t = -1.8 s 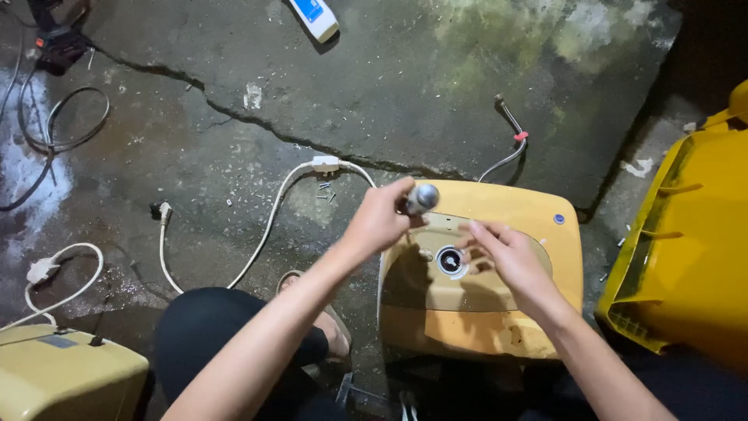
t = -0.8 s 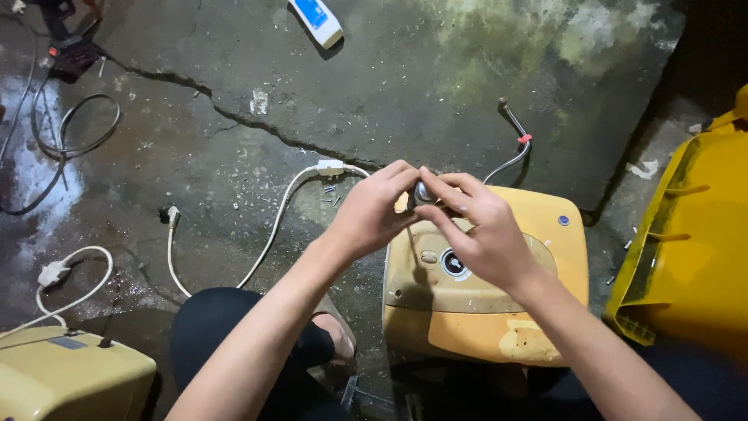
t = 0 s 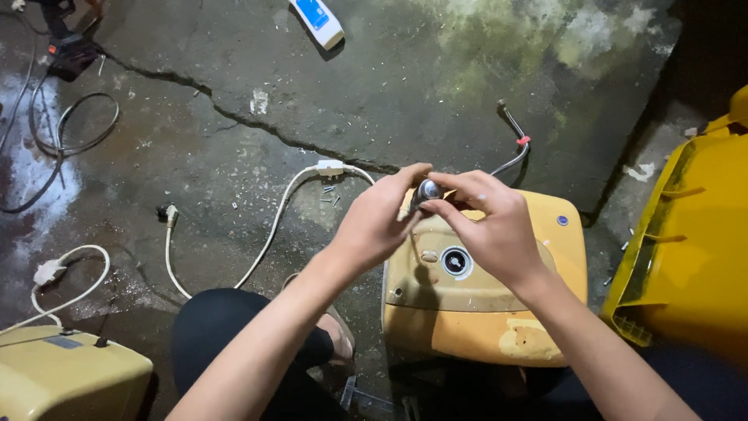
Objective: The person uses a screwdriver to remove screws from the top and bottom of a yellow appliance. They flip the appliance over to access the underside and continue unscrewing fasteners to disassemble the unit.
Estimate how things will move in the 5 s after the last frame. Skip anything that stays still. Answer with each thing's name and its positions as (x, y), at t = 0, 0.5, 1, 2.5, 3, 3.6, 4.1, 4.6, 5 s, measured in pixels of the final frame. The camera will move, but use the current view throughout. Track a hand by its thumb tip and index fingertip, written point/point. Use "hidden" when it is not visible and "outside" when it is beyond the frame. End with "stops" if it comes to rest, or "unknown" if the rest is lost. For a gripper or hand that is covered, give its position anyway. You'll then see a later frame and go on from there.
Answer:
gray-handled screwdriver: (427, 193) (419, 194) (422, 191) (427, 189) (416, 185) (406, 200) (405, 195) stops
left hand: (418, 216)/(427, 168) (425, 215)/(427, 168) (431, 207)/(430, 176) (436, 231)/(437, 167) (424, 207)/(423, 172) (406, 216)/(402, 131) (420, 220)/(423, 165) (426, 208)/(417, 188) (416, 209)/(413, 190)
right hand: (431, 201)/(432, 175) (424, 207)/(422, 178) (417, 201)/(435, 181) (423, 196)/(430, 172) (412, 185)/(419, 167) (406, 204)/(399, 188) (414, 202)/(411, 181) (400, 199)/(401, 175) (401, 199)/(402, 175)

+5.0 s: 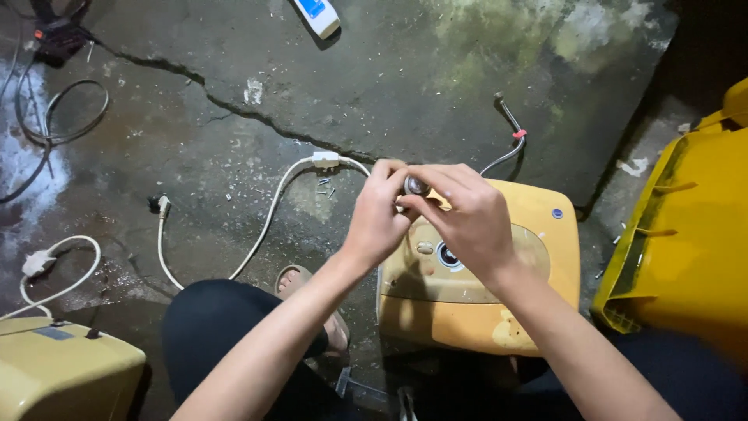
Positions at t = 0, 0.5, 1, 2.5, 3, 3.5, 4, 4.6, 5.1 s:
gray-handled screwdriver: (414, 187) (409, 191) (417, 183) (420, 202) (425, 190) (414, 183) (416, 195) (415, 201) (405, 199)
left hand: (419, 206)/(417, 186) (418, 209)/(410, 189) (420, 201)/(421, 176) (419, 219)/(410, 139) (424, 214)/(422, 202) (423, 208)/(422, 153) (410, 212)/(406, 131) (413, 220)/(416, 143) (412, 217)/(399, 139)
right hand: (406, 195)/(408, 171) (405, 200)/(395, 167) (416, 190)/(411, 168) (426, 208)/(407, 186) (425, 196)/(417, 173) (420, 194)/(416, 165) (422, 202)/(405, 172) (415, 206)/(406, 186) (409, 206)/(401, 180)

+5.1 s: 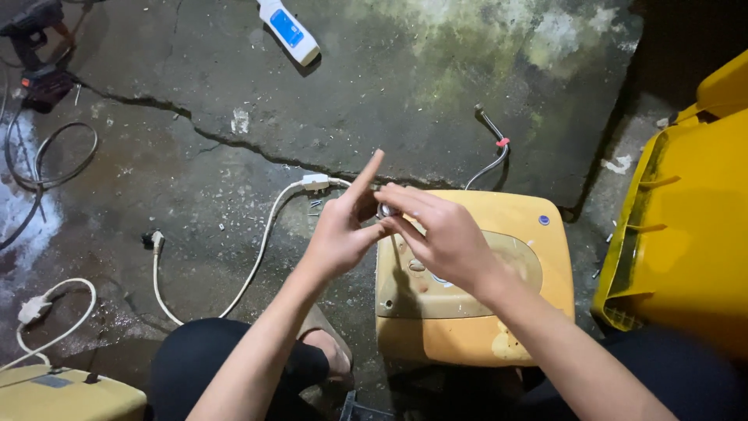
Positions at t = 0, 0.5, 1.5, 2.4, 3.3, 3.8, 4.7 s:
gray-handled screwdriver: (386, 212) (389, 208) (402, 212) (396, 208) (399, 211) (398, 203) (402, 204)
left hand: (394, 229)/(376, 154) (402, 225)/(384, 159) (400, 229)/(397, 154) (414, 218)/(401, 190) (405, 225)/(380, 149) (414, 216)/(401, 182) (415, 222)/(410, 176)
right hand: (389, 219)/(379, 194) (391, 219)/(382, 191) (400, 220)/(389, 203) (385, 220)/(397, 194) (404, 222)/(393, 196) (390, 213)/(400, 193) (387, 214)/(401, 194)

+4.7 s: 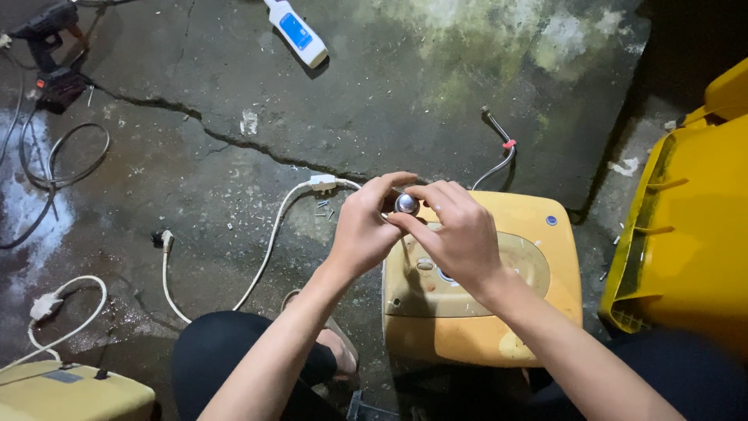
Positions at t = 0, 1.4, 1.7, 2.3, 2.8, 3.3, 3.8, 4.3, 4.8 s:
gray-handled screwdriver: (406, 205) (395, 206) (400, 212) (410, 205) (641, 221) (598, 334) (598, 357) (627, 325) (564, 343)
yellow water heater with cord and hose: (482, 275) (482, 275) (482, 275) (482, 275) (482, 275) (479, 270) (476, 260) (498, 224) (479, 218)
left hand: (419, 222)/(414, 177) (414, 223)/(401, 166) (408, 234)/(413, 165) (413, 230)/(417, 184) (395, 281)/(400, 248) (414, 336)/(438, 324) (425, 339)/(439, 301) (461, 267)/(461, 205) (428, 263)/(382, 200)
right hand: (391, 214)/(405, 194) (405, 218)/(393, 190) (404, 223)/(395, 200) (414, 217)/(404, 189) (733, 209)/(706, 197) (602, 275)/(580, 290) (579, 304)/(570, 312) (631, 263)/(612, 269) (537, 297)/(554, 304)

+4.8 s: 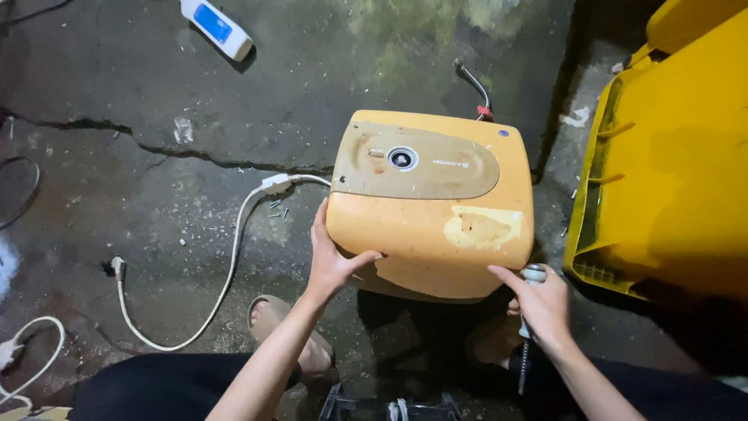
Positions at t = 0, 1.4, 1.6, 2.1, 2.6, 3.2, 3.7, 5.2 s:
gray-handled screwdriver: (528, 313) (466, 199) (465, 188) (491, 165) (560, 201) (534, 233) (521, 215) (455, 202)
yellow water heater with cord and hose: (430, 201) (395, 127) (383, 119) (387, 120) (438, 181) (426, 226) (428, 259) (404, 250)
left hand: (382, 257)/(327, 200) (340, 69)/(296, 65) (335, 55)/(300, 54) (321, 119)/(294, 101) (364, 211)/(324, 169) (325, 285)/(318, 232) (299, 211)/(294, 198) (336, 194)/(333, 192)
right hand: (497, 273)/(515, 276) (437, 220)/(471, 196) (442, 193)/(473, 148) (450, 180)/(483, 164) (519, 211)/(541, 218) (500, 253)/(526, 252) (489, 226)/(508, 235) (428, 206)/(445, 205)

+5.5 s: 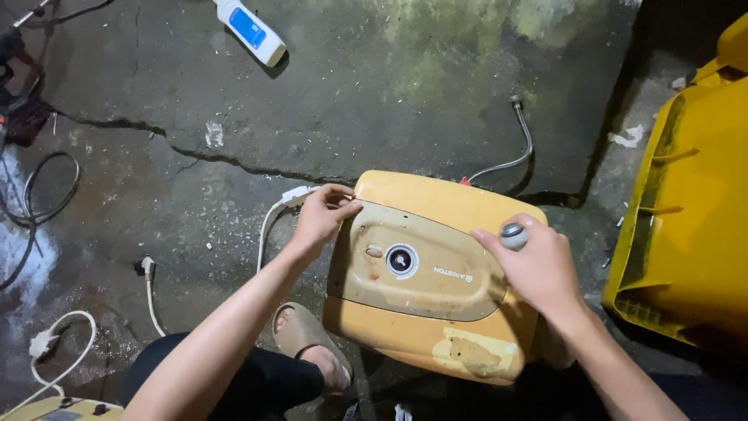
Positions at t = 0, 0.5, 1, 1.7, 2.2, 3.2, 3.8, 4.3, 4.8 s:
gray-handled screwdriver: (513, 237) (448, 278) (421, 198) (405, 209) (417, 209) (457, 201) (428, 286) (431, 292) (414, 290)
yellow water heater with cord and hose: (435, 275) (454, 268) stops
left hand: (364, 207)/(354, 194) (456, 314)/(459, 315) (365, 279)/(361, 259) (315, 254)/(307, 252) (301, 229)/(299, 223) (299, 227)/(301, 218) (364, 279)/(356, 271) (359, 290)/(355, 273) (358, 283)/(357, 278)
right hand: (475, 239)/(496, 241) (448, 224)/(429, 218) (423, 216)/(433, 207) (415, 223)/(421, 204) (424, 228)/(424, 224) (465, 222)/(465, 245) (436, 312)/(438, 297) (436, 312)/(439, 298) (421, 310)/(423, 291)

